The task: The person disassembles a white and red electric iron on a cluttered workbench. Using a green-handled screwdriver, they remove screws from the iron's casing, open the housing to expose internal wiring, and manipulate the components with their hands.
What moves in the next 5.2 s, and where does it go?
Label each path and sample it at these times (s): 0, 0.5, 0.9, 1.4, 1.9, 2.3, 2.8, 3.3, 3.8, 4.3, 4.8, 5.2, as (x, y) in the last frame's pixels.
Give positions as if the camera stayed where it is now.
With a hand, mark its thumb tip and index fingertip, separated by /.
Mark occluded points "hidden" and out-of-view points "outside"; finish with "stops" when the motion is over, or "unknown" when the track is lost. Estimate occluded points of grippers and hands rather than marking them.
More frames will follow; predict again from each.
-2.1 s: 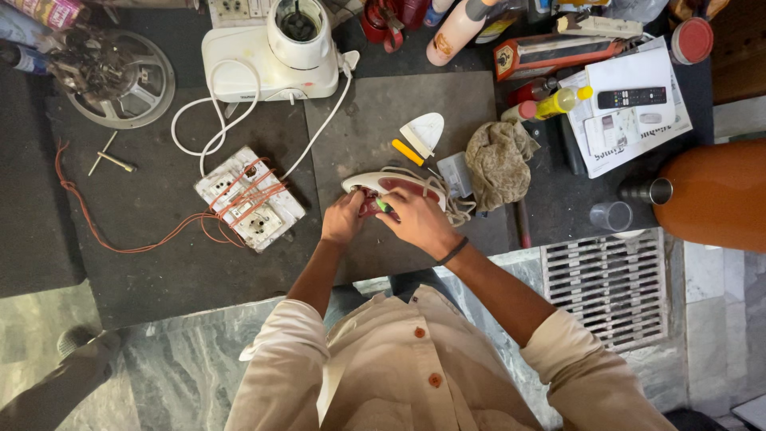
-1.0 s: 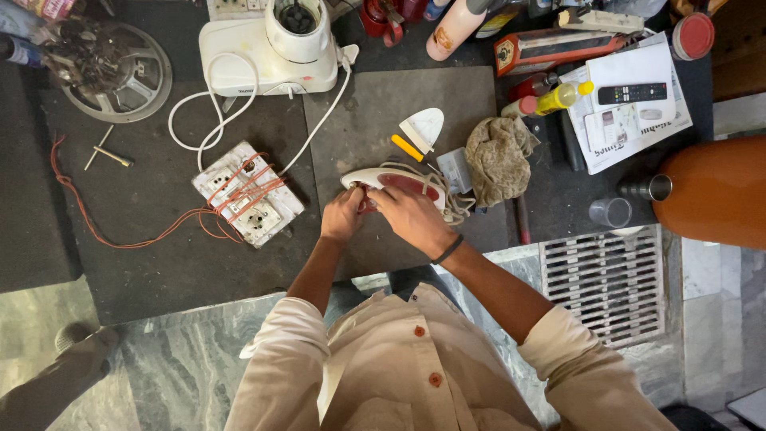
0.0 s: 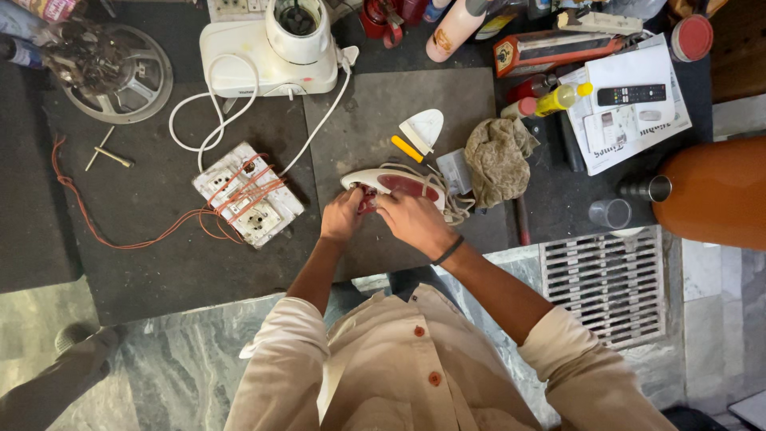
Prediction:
white and red electric iron: (394, 188) (393, 188) (393, 188) (395, 194) (393, 192) (391, 189) (392, 187) (392, 186) (402, 194) (393, 198) (406, 206) (416, 218)
green-handled screwdriver: hidden hidden hidden (409, 185) (407, 185) (396, 194) (385, 196) (403, 179) (422, 163) (454, 167) (446, 151) (407, 165)
left hand: (365, 207)/(361, 196) (366, 208)/(361, 195) (363, 207)/(359, 196) (361, 209)/(358, 199) (362, 208)/(358, 198) (365, 206)/(358, 199) (360, 206)/(357, 196) (368, 206)/(357, 195) (377, 204)/(363, 193) (370, 176)/(339, 185) (380, 182)/(375, 192) (404, 201)/(383, 201)
right hand: (380, 212)/(382, 202) (390, 211)/(383, 209) (393, 212)/(383, 209) (418, 192)/(415, 182) (413, 191)/(410, 179) (401, 202)/(396, 192) (392, 209)/(387, 200) (379, 207)/(384, 199) (430, 161)/(439, 153) (460, 151)/(458, 149) (428, 156)/(430, 155) (398, 172)/(406, 179)

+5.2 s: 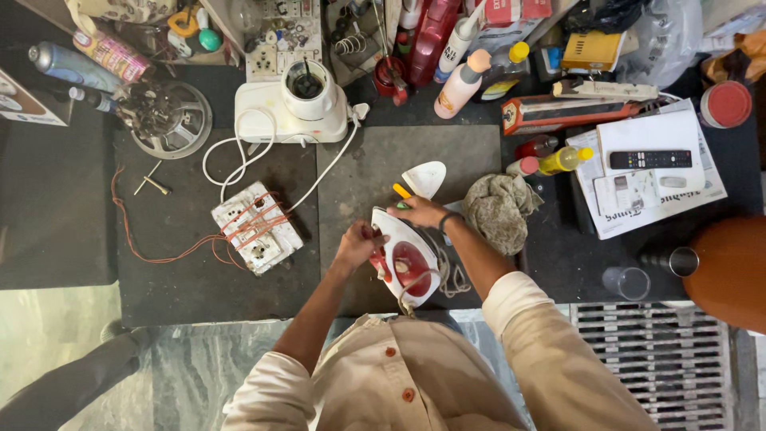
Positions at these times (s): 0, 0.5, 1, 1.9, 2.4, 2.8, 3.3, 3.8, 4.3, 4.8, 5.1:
white and red electric iron: (403, 256) (404, 256) (401, 256) (393, 254) (383, 254) (369, 262) (362, 260) (365, 258) (365, 261) (377, 239) (379, 243)
green-handled screwdriver: (402, 206) (404, 207) (407, 210) (431, 238) (434, 236) (421, 256) (409, 258) (414, 259) (401, 278) (419, 254) (420, 253)
left hand: (388, 238)/(370, 237) (389, 239)/(370, 237) (385, 236)/(370, 236) (386, 243)/(374, 243) (361, 233)/(365, 236) (347, 265)/(361, 248) (340, 229)/(344, 231) (342, 228)/(344, 231) (330, 225)/(347, 231) (362, 232)/(353, 224) (367, 233)/(355, 227)
right hand: (391, 212)/(402, 219) (391, 211)/(402, 217) (394, 215)/(399, 219) (421, 241)/(427, 243) (419, 242)/(415, 240) (401, 267)/(405, 247) (396, 260)/(404, 264) (401, 265)/(405, 256) (386, 300)/(397, 240) (396, 266)/(420, 220) (401, 270)/(417, 226)

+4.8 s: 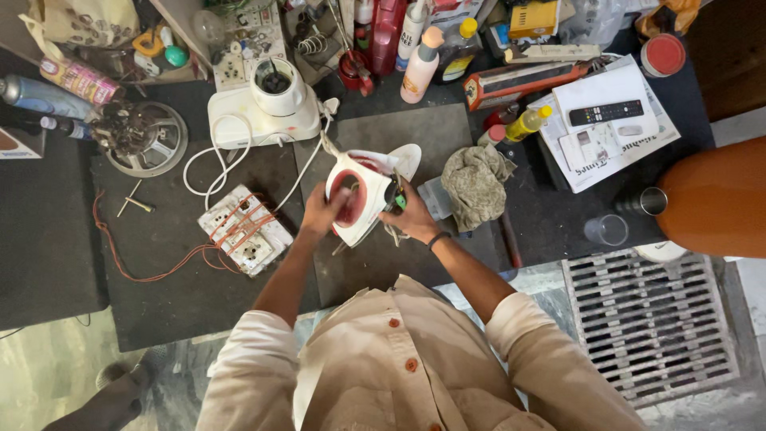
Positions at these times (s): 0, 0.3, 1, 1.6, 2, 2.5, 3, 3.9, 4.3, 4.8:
white and red electric iron: (359, 196) (362, 202) (363, 199) (355, 183) (364, 185) (369, 172) (381, 159) (379, 183) (381, 183) (364, 187)
green-handled screwdriver: (400, 202) (402, 204) (407, 200) (390, 176) (392, 186) (400, 176) (416, 163) (414, 169) (418, 169) (408, 188)
left hand: (345, 192)/(336, 190) (350, 195)/(339, 193) (354, 189)/(343, 187) (308, 195)/(345, 192) (337, 194)/(362, 188) (337, 186)/(362, 185) (342, 195)/(356, 203) (351, 205)/(366, 216) (352, 212)/(363, 213) (340, 194)/(344, 197)
right hand: (380, 216)/(397, 172) (386, 221)/(396, 181) (388, 213)/(387, 189) (364, 190)/(387, 160) (367, 198)/(404, 157) (374, 186)/(411, 145) (389, 172)/(410, 153) (386, 176)/(405, 172) (396, 174)/(406, 166) (387, 201)/(400, 167)

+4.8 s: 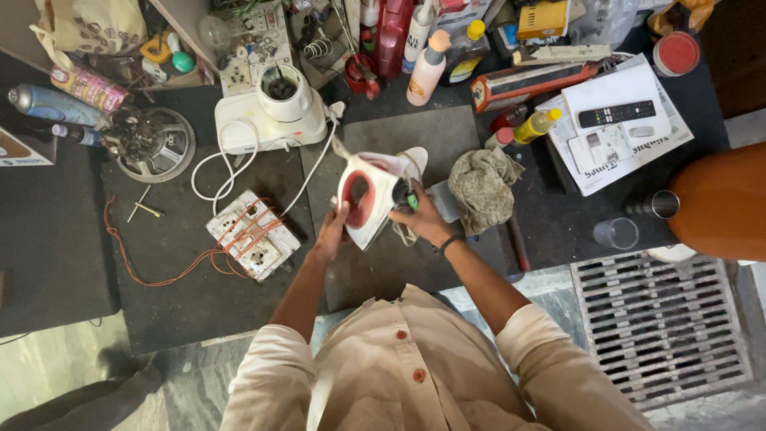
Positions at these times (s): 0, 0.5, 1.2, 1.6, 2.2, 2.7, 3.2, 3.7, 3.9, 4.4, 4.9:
white and red electric iron: (367, 199) (356, 197) (362, 199) (364, 203) (372, 209) (375, 215) (381, 214) (375, 220) (367, 216) (361, 212) (366, 209)
green-handled screwdriver: (412, 201) (393, 210) (395, 214) (398, 213) (413, 206) (421, 204) (403, 216) (391, 199) (380, 195) stops
left hand: (343, 205)/(347, 207) (332, 202)/(335, 193) (338, 202)/(339, 206) (343, 204)/(343, 216) (343, 208)/(340, 218) (354, 218)/(335, 220) (377, 234)/(355, 225) (366, 255)/(353, 235) (358, 252)/(349, 232) (346, 242)/(349, 226) (359, 248)/(343, 229)
right hand: (390, 215)/(404, 179) (376, 228)/(396, 171) (376, 228)/(402, 178) (380, 225)/(400, 179) (403, 221)/(400, 202) (405, 210)/(403, 206) (383, 218)/(391, 200) (372, 207)/(377, 194) (364, 204)/(371, 189) stops

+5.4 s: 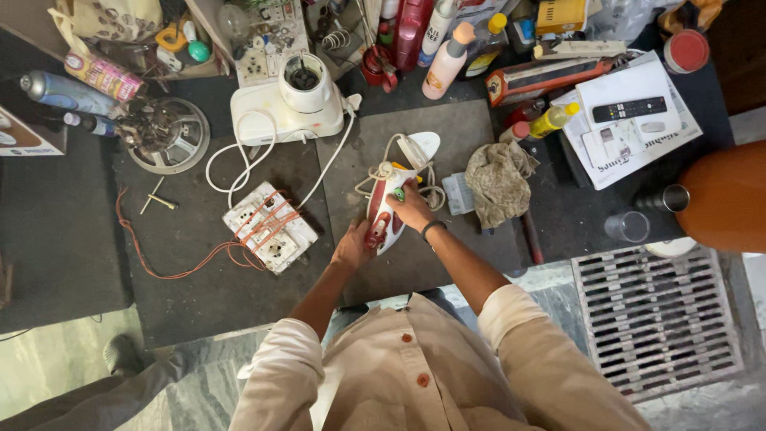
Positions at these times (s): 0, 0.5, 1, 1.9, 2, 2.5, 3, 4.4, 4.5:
white and red electric iron: (388, 210) (388, 213) (390, 219) (393, 225) (395, 223) (404, 221) (406, 213) (396, 221) (395, 222)
green-handled screwdriver: (399, 194) (399, 197) (425, 205) (437, 209) (437, 209) (439, 208) (440, 199) (436, 211) (434, 212)
left hand: (377, 244)/(371, 225) (374, 242)/(377, 228) (364, 255)/(360, 241) (372, 259)/(358, 244) (372, 256)/(358, 242) (382, 251)/(365, 230) (401, 248)/(374, 225) (383, 252)/(361, 236) (380, 253)/(357, 237)
right hand: (388, 197)/(398, 181) (385, 198)/(395, 185) (406, 207)/(417, 194) (430, 214)/(426, 202) (430, 214)/(426, 202) (425, 216)/(437, 201) (424, 207)/(434, 190) (417, 215)/(437, 206) (417, 214)/(436, 206)

